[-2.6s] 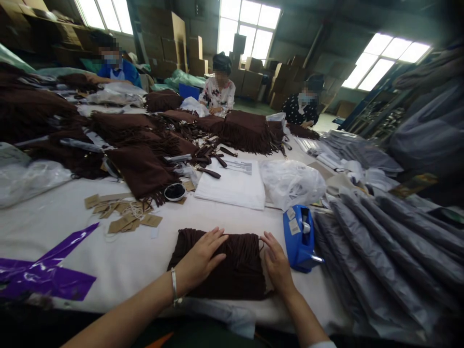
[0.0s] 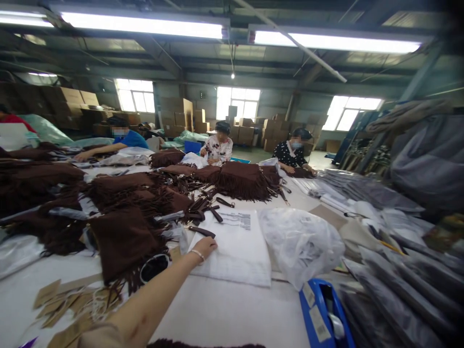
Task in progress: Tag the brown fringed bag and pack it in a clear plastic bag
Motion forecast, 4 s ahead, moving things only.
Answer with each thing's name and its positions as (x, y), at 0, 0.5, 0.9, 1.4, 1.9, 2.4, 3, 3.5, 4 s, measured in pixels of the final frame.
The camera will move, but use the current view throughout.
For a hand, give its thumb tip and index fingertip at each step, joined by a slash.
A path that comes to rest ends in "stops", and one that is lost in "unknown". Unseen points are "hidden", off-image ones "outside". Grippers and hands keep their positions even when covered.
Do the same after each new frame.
brown fringed bag: (207, 344) (207, 344) (207, 344) (207, 344) (207, 344) (207, 344) (207, 344) outside outside
clear plastic bag: hidden (232, 246) (234, 246) (227, 265) (234, 279) (221, 300) (210, 333) outside outside
left hand: (216, 247)/(216, 249) (217, 246)/(217, 249) (226, 244)/(224, 245) (212, 277)/(211, 276) (188, 287)/(195, 282) (176, 315)/(180, 313) outside outside outside

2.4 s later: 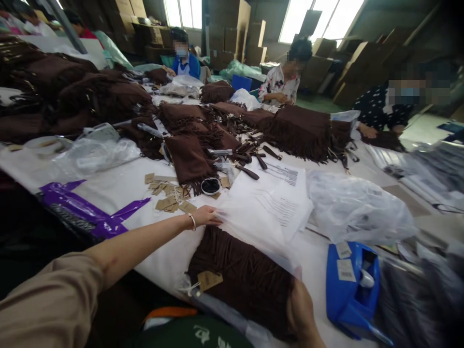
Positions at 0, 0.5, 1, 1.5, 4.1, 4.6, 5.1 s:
brown fringed bag: (243, 279) (243, 279) (242, 296) (256, 333) hidden hidden (265, 256)
clear plastic bag: (260, 220) (250, 234) (246, 280) (253, 304) hidden hidden (255, 273)
left hand: (227, 216)/(228, 216) (210, 230)/(213, 232) (188, 281)/(197, 282) (179, 302)/(185, 303) unknown
right hand: (294, 269)/(281, 265) (292, 275)/(283, 268) (298, 344)/(283, 336) outside unknown

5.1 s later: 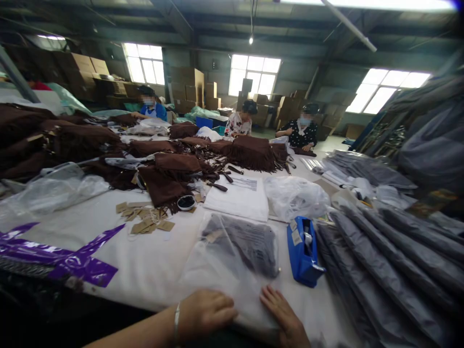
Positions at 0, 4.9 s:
clear plastic bag: (233, 263) (231, 230)
right hand: (279, 317)/(261, 297) (265, 224)/(262, 215)

